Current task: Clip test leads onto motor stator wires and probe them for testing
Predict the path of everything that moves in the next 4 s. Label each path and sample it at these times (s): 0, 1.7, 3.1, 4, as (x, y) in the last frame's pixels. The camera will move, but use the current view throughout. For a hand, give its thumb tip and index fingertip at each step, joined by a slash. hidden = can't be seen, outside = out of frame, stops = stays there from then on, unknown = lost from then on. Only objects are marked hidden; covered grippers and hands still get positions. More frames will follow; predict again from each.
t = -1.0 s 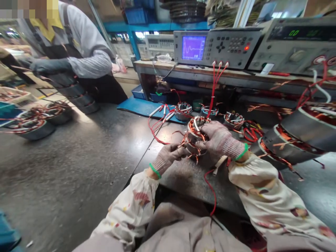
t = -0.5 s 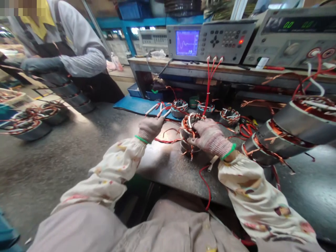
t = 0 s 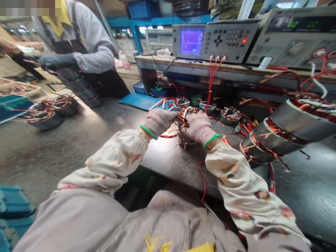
red high-voltage test probe: hidden (212, 173) (203, 172) (273, 207)
red return lead clip: hidden (165, 144) (169, 143) (229, 154)
right hand: (180, 126)/(186, 122) (225, 202)/(222, 181) (217, 193)/(218, 174) (284, 240)/(295, 221)

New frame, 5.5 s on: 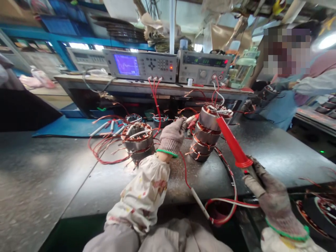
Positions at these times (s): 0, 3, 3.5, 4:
short stack of copper-wound stators: (139, 143) (141, 151) (120, 160) (120, 160)
red high-voltage test probe: (236, 150) hidden (238, 164) (238, 164)
red return lead clip: (190, 121) hidden (232, 169) (232, 169)
red alligator clip test lead: (99, 130) (85, 127) (107, 142) (171, 188)
red alligator clip test lead: (112, 126) (92, 126) (120, 139) (188, 171)
red alligator clip test lead: (120, 130) (93, 125) (122, 144) (191, 188)
left hand: (184, 125)/(184, 121) (81, 128)/(84, 131) unknown
right hand: (246, 177)/(249, 162) (143, 170)/(146, 164) (136, 173)/(138, 166) (180, 191)/(181, 166)

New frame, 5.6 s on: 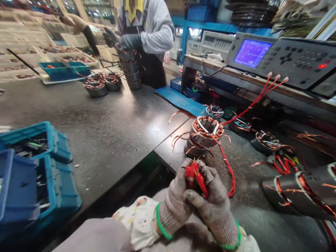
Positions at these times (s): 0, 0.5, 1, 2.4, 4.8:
red alligator clip test lead: (191, 173) (160, 139) (167, 120) (168, 114) (161, 132)
red alligator clip test lead: (196, 174) (202, 143) stops
red alligator clip test lead: (202, 183) (212, 148) (241, 144) hidden (228, 142)
left hand: (194, 185)/(189, 164) (163, 144)/(162, 136) (172, 125)/(171, 123) (173, 124)/(171, 123) (164, 139)/(160, 137)
right hand: (190, 189)/(199, 164) (202, 152)/(199, 158) (236, 146)/(237, 142) unknown

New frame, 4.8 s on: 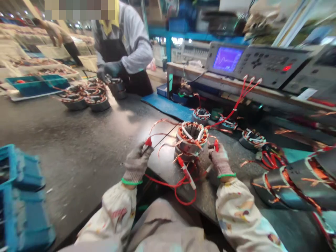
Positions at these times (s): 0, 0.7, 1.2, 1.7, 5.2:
tall stack of copper-wound stators: (299, 182) (299, 182) (299, 182) (299, 182) (306, 186)
red alligator clip test lead: (148, 143) (154, 153) (154, 153) (153, 153) hidden
red alligator clip test lead: (182, 165) (199, 181) (190, 176) (190, 176) hidden
red alligator clip test lead: (216, 146) (207, 185) (213, 163) (207, 148) hidden
left hand: (151, 151)/(147, 148) (159, 157)/(157, 157) (160, 156)/(156, 157) (159, 156)/(155, 156) unknown
right hand: (208, 152)/(210, 151) (194, 187)/(197, 188) (204, 164)/(205, 163) (201, 144)/(200, 151) (253, 206)/(251, 212)

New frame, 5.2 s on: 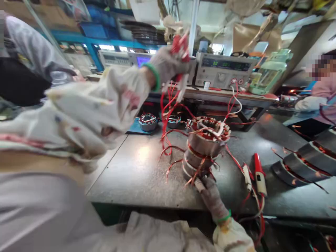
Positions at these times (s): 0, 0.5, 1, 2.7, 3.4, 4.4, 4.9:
tall stack of copper-wound stators: (202, 149) (160, 143) stops
red alligator clip test lead: hidden hidden (179, 185) hidden (99, 137) (101, 116) (99, 116)
red alligator clip test lead: hidden hidden (192, 185) (146, 197) (155, 140) (163, 134) (163, 134)
red alligator clip test lead: hidden hidden (192, 193) (140, 213) (167, 148) (196, 113) (183, 123)
right hand: (194, 178)/(195, 183) (188, 244)/(182, 229) (175, 199)/(182, 182) (134, 219)/(121, 189) (162, 155)/(169, 161) (189, 114)/(193, 114) unknown

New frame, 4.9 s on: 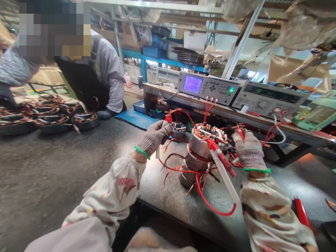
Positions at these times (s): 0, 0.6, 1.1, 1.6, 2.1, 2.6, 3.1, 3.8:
red alligator clip test lead: (169, 119) (156, 151) (162, 144) (163, 141) (161, 143) (164, 139) (161, 170) (159, 159)
red alligator clip test lead: (212, 146) (208, 145) (217, 179) (213, 174) (213, 174) (213, 174) (216, 180) (202, 192)
red alligator clip test lead: (235, 141) (222, 160) (229, 187) (229, 144) (228, 146) (229, 144) (226, 188) (222, 171)
left hand: (176, 126)/(169, 130) (158, 159)/(155, 152) (167, 149)/(165, 148) (167, 147)/(164, 148) (167, 147)/(165, 152) (169, 147)/(167, 153) (165, 176)/(159, 168) (165, 165)/(161, 161)

